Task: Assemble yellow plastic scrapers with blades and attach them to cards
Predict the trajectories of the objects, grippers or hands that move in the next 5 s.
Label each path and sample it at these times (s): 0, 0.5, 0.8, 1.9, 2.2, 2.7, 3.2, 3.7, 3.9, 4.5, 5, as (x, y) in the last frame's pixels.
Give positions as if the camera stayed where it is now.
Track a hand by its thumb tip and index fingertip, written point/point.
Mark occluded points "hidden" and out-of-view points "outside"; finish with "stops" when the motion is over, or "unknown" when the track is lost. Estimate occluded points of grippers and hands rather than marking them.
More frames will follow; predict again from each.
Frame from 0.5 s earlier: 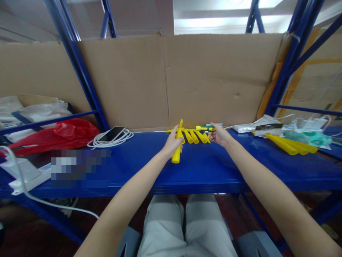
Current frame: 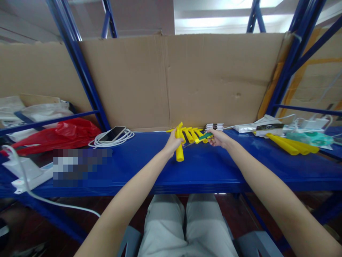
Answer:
green and yellow screwdriver: (203, 138) (202, 144) stops
left hand: (183, 140)/(177, 128) (187, 142)/(177, 130) (187, 143)/(179, 131) (182, 138)/(184, 134) (182, 137)/(184, 137) (181, 137)/(183, 138) (182, 138)/(183, 138) (183, 139)/(185, 139) stops
right hand: (207, 131)/(207, 135) (203, 139)/(207, 142) (204, 142)/(209, 144) (206, 139)/(211, 146) (211, 138)/(216, 143) (220, 125)/(225, 121) (216, 125)/(220, 125) (215, 123)/(218, 120) (216, 123)/(219, 122) (214, 124)/(220, 122) (217, 125)/(218, 124)

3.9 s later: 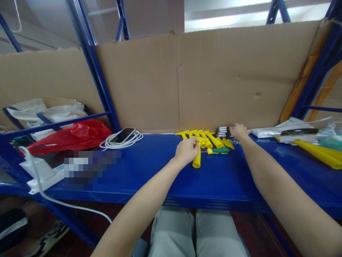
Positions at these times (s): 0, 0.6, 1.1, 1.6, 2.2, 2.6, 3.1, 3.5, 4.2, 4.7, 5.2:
yellow plastic scraper: (198, 153) (198, 153) (198, 153) (198, 153) (198, 153) (198, 153) (197, 148) (196, 143) (181, 135) (189, 135) (204, 141)
black and white packaging card: hidden hidden (231, 131) (231, 110) (219, 120) (218, 120) (216, 122) (214, 123) (204, 129) (202, 133) (197, 134)
left hand: (197, 144)/(198, 144) (198, 145)/(199, 145) (197, 144)/(198, 144) (195, 142)/(196, 142) (193, 139)/(192, 140) (195, 146)/(194, 150) unknown
right hand: (231, 126)/(233, 125) (228, 127)/(235, 125) (231, 128)/(232, 127) (237, 113)/(242, 111) (224, 124)/(229, 123) (219, 126)/(221, 124) (218, 126)/(220, 125) (215, 127)/(219, 127) (214, 129)/(216, 129) (207, 134)/(212, 133) (206, 133)/(211, 134)

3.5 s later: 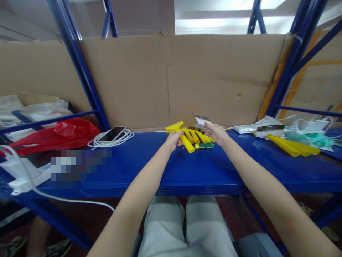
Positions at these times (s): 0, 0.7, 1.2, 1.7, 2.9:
yellow plastic scraper: (183, 138) (170, 132) (177, 132) (190, 136) (205, 148)
black and white packaging card: (201, 121) (192, 127) (190, 130) (186, 131) (192, 131)
left hand: (184, 132)/(184, 132) (164, 128)/(167, 129) (173, 125)/(175, 128) (176, 128)/(177, 129) (188, 132)/(186, 130)
right hand: (202, 125)/(205, 124) (200, 127)/(202, 126) (195, 131)/(199, 130) (193, 130)/(198, 131) (199, 130)/(201, 129)

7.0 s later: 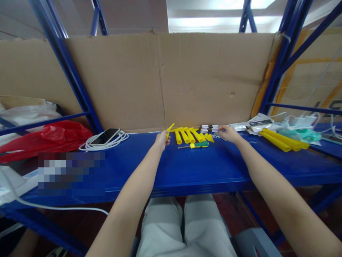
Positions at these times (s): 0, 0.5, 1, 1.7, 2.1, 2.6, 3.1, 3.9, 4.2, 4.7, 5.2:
green and yellow screwdriver: (198, 145) (198, 145) (197, 145) (207, 145) (218, 143) (225, 141) stops
yellow plastic scraper handle: (167, 134) (173, 133) (179, 137) (184, 142) stops
metal scraper blade: (221, 136) (221, 136) (221, 136) (221, 136) (221, 136) (221, 136) (212, 136) (192, 137) (193, 139) (194, 139) (196, 137)
left hand: (167, 132)/(170, 133) (176, 126)/(175, 125) (183, 134)/(180, 135) (187, 143)/(184, 142) (187, 143)/(183, 142) (187, 144)/(184, 143) (188, 144)/(184, 142) (188, 144)/(184, 142) (188, 144)/(185, 141) (189, 145)/(186, 137) (190, 144)/(187, 137)
right hand: (219, 132)/(217, 130) (217, 133)/(215, 132) (202, 144)/(200, 143) (214, 146)/(212, 143) (225, 146)/(224, 142) (221, 137)/(226, 137) unknown

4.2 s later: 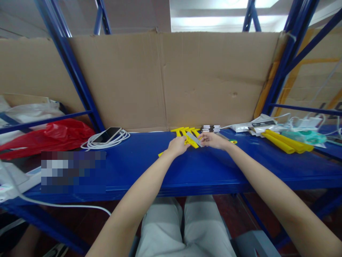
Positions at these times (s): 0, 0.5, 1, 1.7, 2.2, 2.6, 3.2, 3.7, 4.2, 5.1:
left hand: (189, 144)/(186, 142) (190, 145)/(188, 137) (191, 144)/(189, 138) (192, 145)/(190, 138) (192, 144)/(191, 138) (191, 144)/(194, 134) (191, 144)/(195, 139) stops
right hand: (200, 145)/(198, 140) (201, 145)/(199, 142) (198, 142)/(201, 142) (196, 143)/(200, 144) (197, 144)/(200, 144) (196, 144)/(200, 145) (211, 134)/(208, 134) (211, 138)/(213, 134) unknown

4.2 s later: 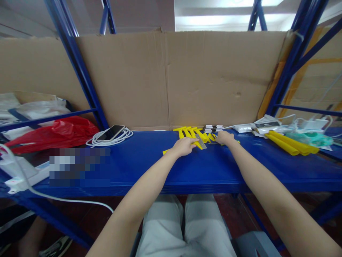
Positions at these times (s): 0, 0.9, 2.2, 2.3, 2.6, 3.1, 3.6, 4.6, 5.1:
small yellow clamp plate: (212, 136) (211, 133) (200, 143) (199, 143) (200, 143) (201, 143) (202, 146) stops
left hand: (196, 145)/(199, 140) (196, 146)/(199, 140) (195, 145)/(193, 132) (195, 145)/(193, 132) (195, 145)/(194, 132) (196, 144)/(199, 138) (197, 147)/(201, 142) stops

